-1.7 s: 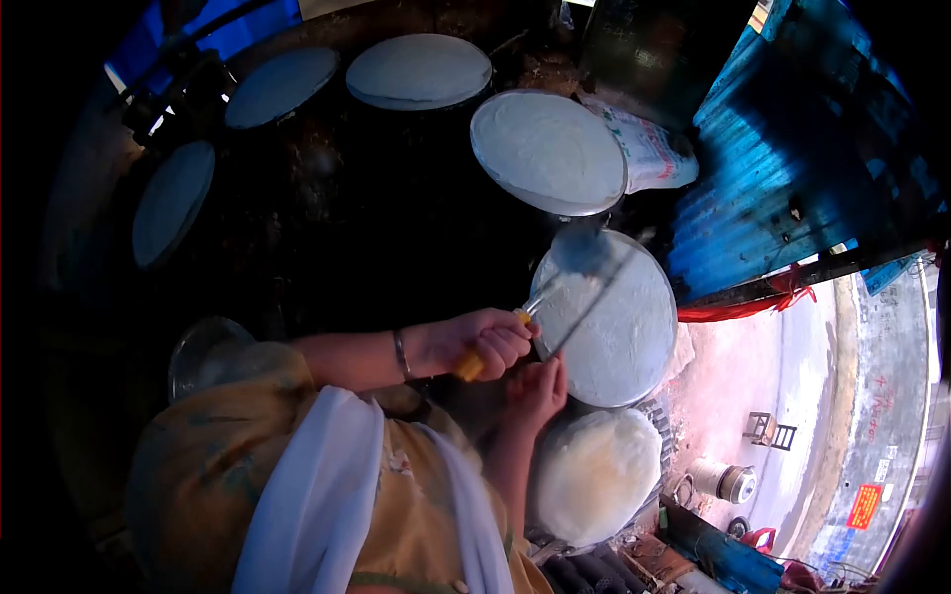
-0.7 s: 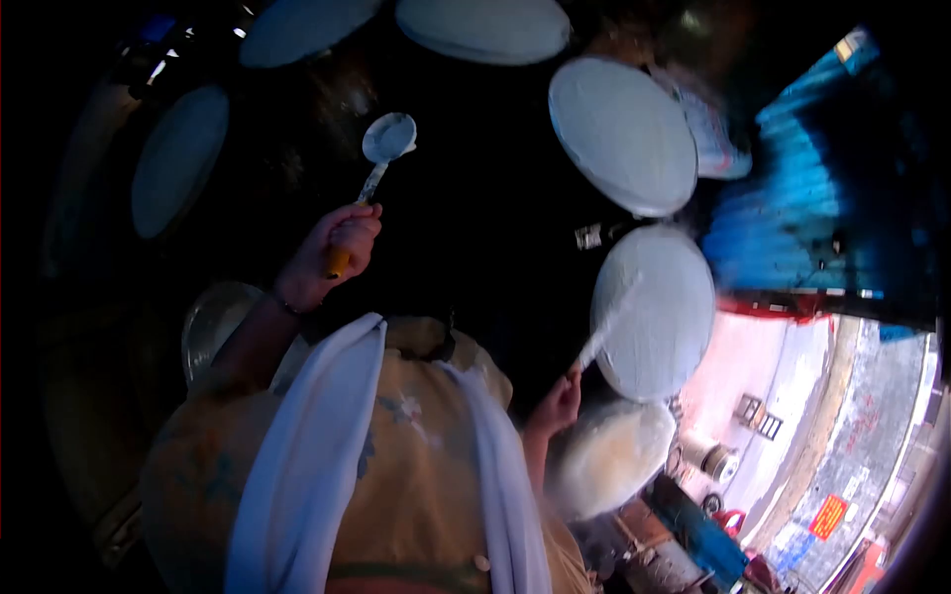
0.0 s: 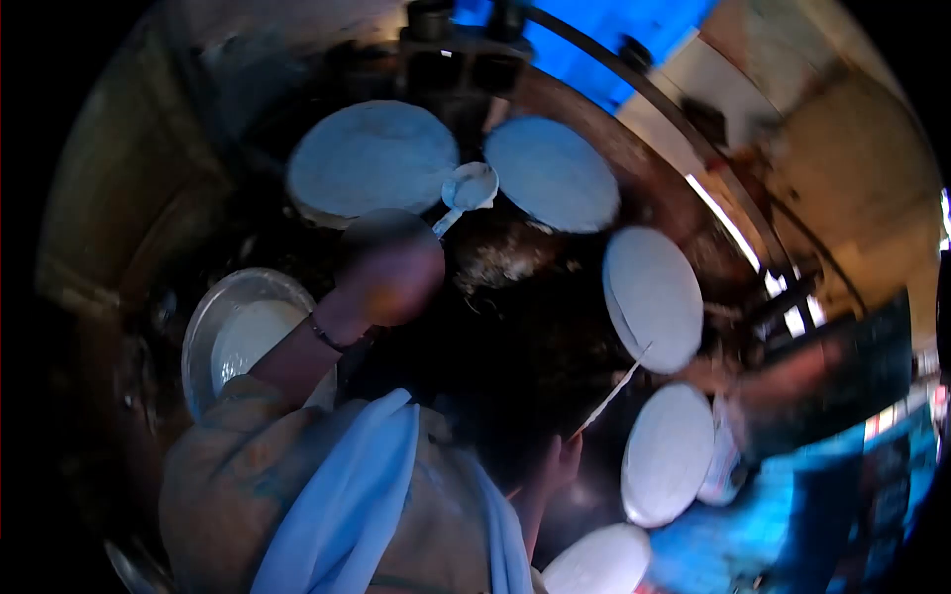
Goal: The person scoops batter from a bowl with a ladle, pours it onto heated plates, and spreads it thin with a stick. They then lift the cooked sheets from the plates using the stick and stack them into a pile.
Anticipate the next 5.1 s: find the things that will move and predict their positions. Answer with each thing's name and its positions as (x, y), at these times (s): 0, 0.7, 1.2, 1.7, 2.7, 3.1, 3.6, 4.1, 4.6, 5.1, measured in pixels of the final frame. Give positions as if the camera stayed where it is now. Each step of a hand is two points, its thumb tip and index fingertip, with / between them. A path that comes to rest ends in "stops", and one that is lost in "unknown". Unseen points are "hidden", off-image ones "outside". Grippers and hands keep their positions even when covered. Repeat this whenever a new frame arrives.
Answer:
metal ladle with yellow handle: (435, 233) (226, 355) (192, 404) (203, 363) (586, 287) (675, 394) (620, 410) (299, 406) (300, 427) (185, 421)
long flat wooden stick: (591, 417) (418, 261) (277, 224) (486, 100) outside outside outside (634, 505) (352, 415) (262, 374)
thin round cooked sheet: (371, 160) (371, 160) (364, 194) (442, 122) (640, 522) outside outside hidden hidden hidden
left hand: (418, 248)/(431, 245) (242, 357)/(241, 358) (215, 422)/(215, 415) (227, 383)/(226, 375) (564, 293)/(580, 300) (664, 387)/(667, 401) (609, 417)/(590, 420) (319, 421)/(321, 421) (314, 433)/(308, 441) (223, 464)/(214, 444)
right hand: (560, 438)/(576, 428) (424, 283)/(419, 284) (301, 236)/(315, 234) (473, 123)/(477, 131) (656, 586)/(650, 584) outside outside (587, 527)/(586, 520) (372, 431)/(368, 418) (289, 405)/(278, 386)

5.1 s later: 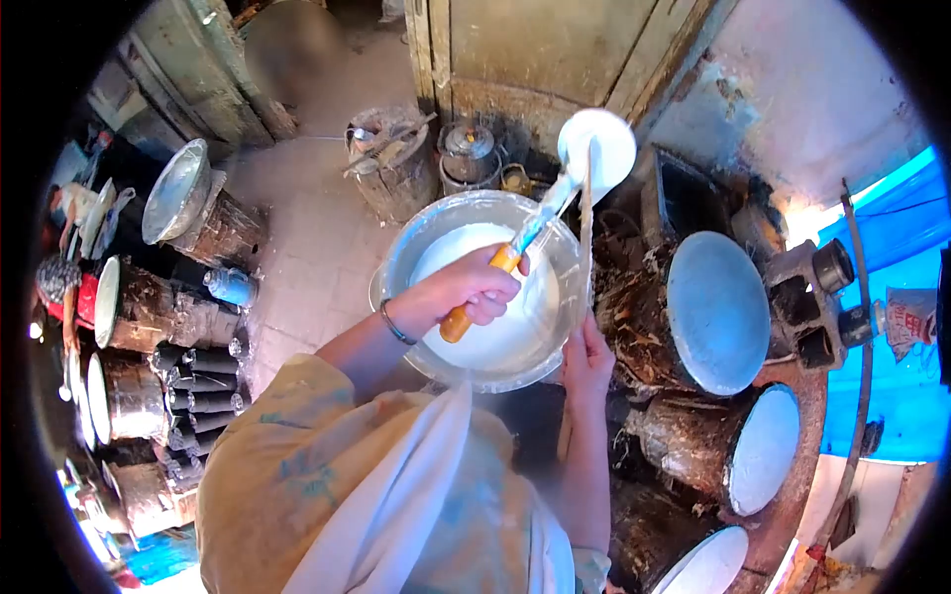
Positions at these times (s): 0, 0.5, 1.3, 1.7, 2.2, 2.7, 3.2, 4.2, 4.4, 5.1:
metal ladle with yellow handle: (530, 230) (454, 244) (758, 334) (760, 303) (752, 257) (688, 234) (660, 272) (679, 240) (659, 245) (652, 245)
long flat wooden stick: (582, 290) (583, 279) (722, 378) (720, 377) (720, 331) (758, 323) (736, 308) (743, 299) (729, 337) (712, 323)
left hand: (509, 294)/(518, 272) (444, 269)/(456, 263) (741, 360)/(745, 336) (734, 308)/(746, 303) (727, 265)/(740, 259) (669, 268)/(670, 246) (643, 315)/(640, 290) (679, 292)/(675, 279) (663, 307)/(657, 284) (643, 299)/(645, 279)
right hand: (571, 330)/(575, 309) (575, 332)/(588, 305) (702, 388)/(713, 384) (728, 367)/(728, 362) (721, 336)/(721, 333) (742, 326)/(740, 327) (742, 329)/(738, 325) (753, 330)/(749, 323) (753, 369)/(745, 361) (724, 361)/(721, 354)

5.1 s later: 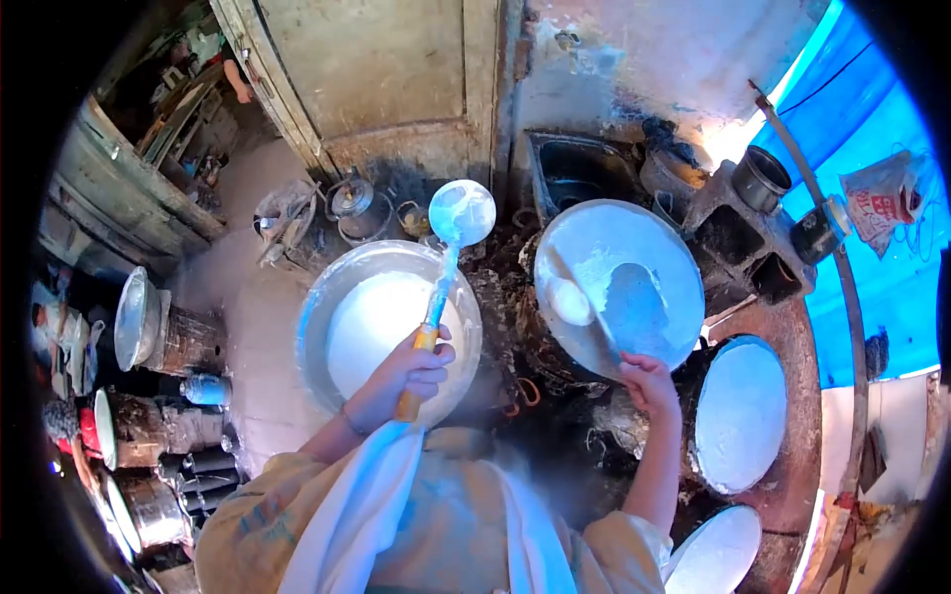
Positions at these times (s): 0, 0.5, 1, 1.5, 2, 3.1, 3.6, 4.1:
metal ladle with yellow handle: (437, 301) (363, 331) (399, 322) (419, 313) (433, 327) (539, 302) (567, 335) (500, 278)
long flat wooden stick: (603, 327) (526, 360) (587, 393) (644, 383) (587, 347) (623, 367) (572, 365) (627, 330)
left hand: (438, 363)/(444, 338) (360, 385)/(371, 364) (386, 375)/(401, 356) (409, 362)/(421, 345) (417, 373)/(432, 357) (513, 359)/(531, 340) (580, 382)/(574, 380) (519, 313)/(521, 310)
right hand: (629, 365)/(627, 355) (519, 364)/(512, 369) (575, 399)/(565, 406) (636, 386)/(635, 382) (597, 342)/(603, 336) (625, 394)/(621, 387) (580, 381)/(570, 378) (600, 363)/(612, 345)

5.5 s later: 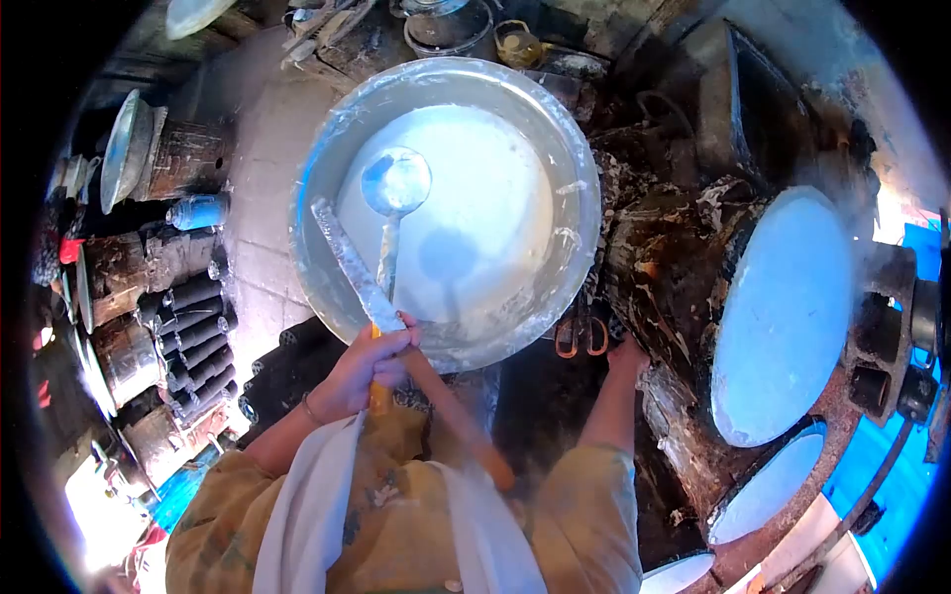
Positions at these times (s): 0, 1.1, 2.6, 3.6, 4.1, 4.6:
metal ladle with yellow handle: (386, 279) (575, 458) hidden outside outside outside
long flat wooden stick: (404, 342) (615, 537) (718, 499) outside outside outside
left hand: (406, 335)/(408, 324) (530, 526)/(528, 499) (931, 294)/(932, 355) outside outside outside
right hand: (624, 330)/(627, 339) (619, 534)/(656, 506) (684, 527)/(697, 501) outside outside outside

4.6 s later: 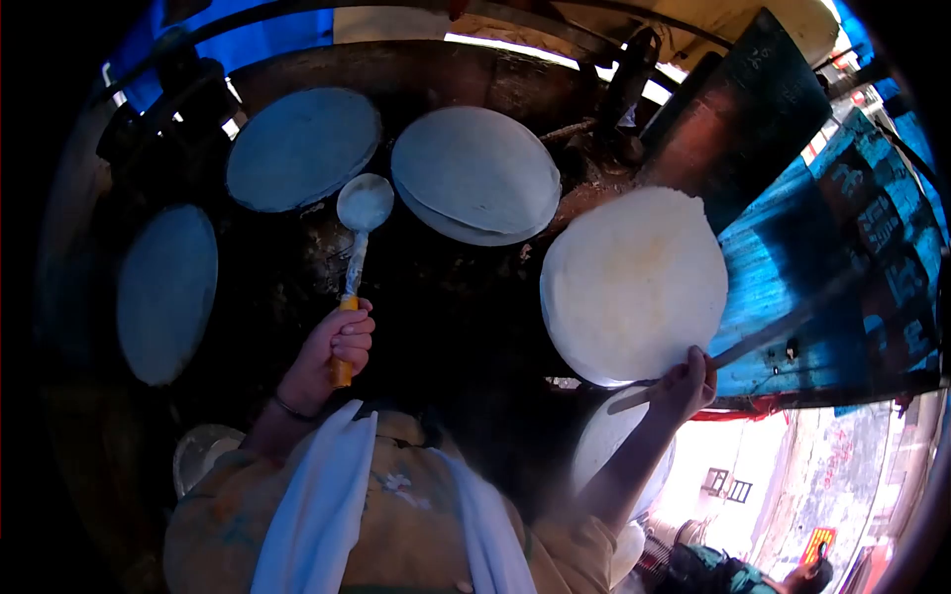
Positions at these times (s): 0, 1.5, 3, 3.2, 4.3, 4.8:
metal ladle with yellow handle: (354, 279) (638, 357) (312, 545) (307, 557) outside (215, 543)
long flat wooden stick: (736, 353) (662, 497) (358, 519) (346, 513) (255, 574) (264, 495)
thin round cooked sheet: (635, 285) (656, 537) hidden hidden hidden hidden
left hand: (358, 308)/(363, 305) (623, 362)/(635, 371) (335, 547)/(336, 550) (323, 562)/(323, 561) outside (249, 570)/(242, 552)
right hand: (697, 347)/(695, 349) (645, 507)/(641, 510) (368, 527)/(359, 515) (360, 515)/(347, 507) (292, 581)/(271, 572) (302, 509)/(284, 497)

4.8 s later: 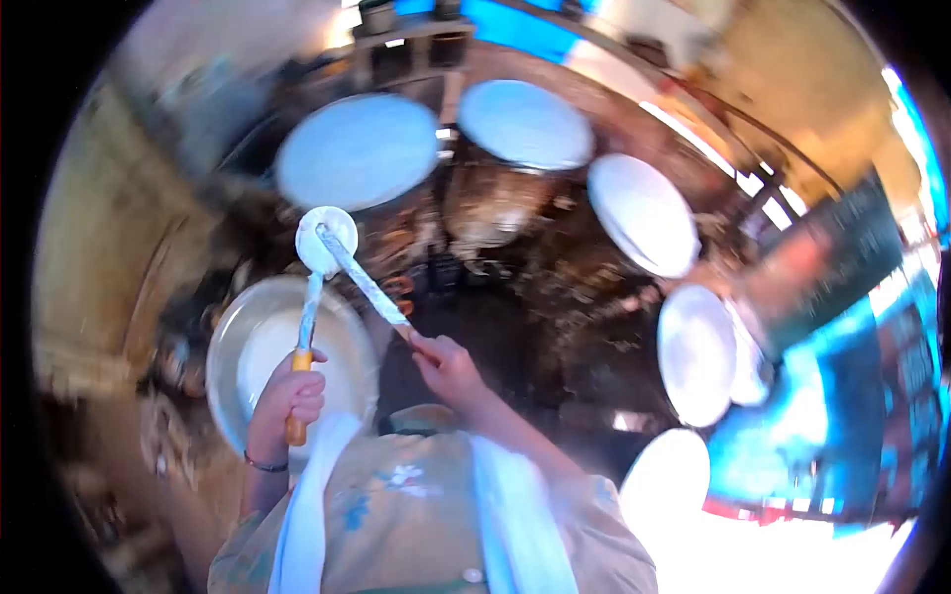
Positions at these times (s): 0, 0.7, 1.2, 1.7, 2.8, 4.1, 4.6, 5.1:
metal ladle with yellow handle: (308, 324) (746, 359) (743, 344) (739, 306) (699, 236) (709, 245) (701, 246) (643, 235)
long flat wooden stick: (398, 321) (707, 401) (698, 382) (705, 386) (738, 380) (715, 365) (707, 394) (691, 348)
left hand: (322, 374)/(328, 355) (737, 372)/(737, 365) (728, 340)/(736, 345) (722, 309)/(730, 311) (689, 261)/(690, 256) (698, 281)/(699, 269) (695, 274)/(696, 266) (634, 263)/(640, 256)
right hand: (425, 356)/(420, 334) (692, 406)/(699, 404) (704, 381)/(703, 383) (714, 376)/(712, 378) (729, 385)/(726, 383) (722, 391)/(716, 388) (717, 421)/(710, 418) (687, 364)/(684, 360)

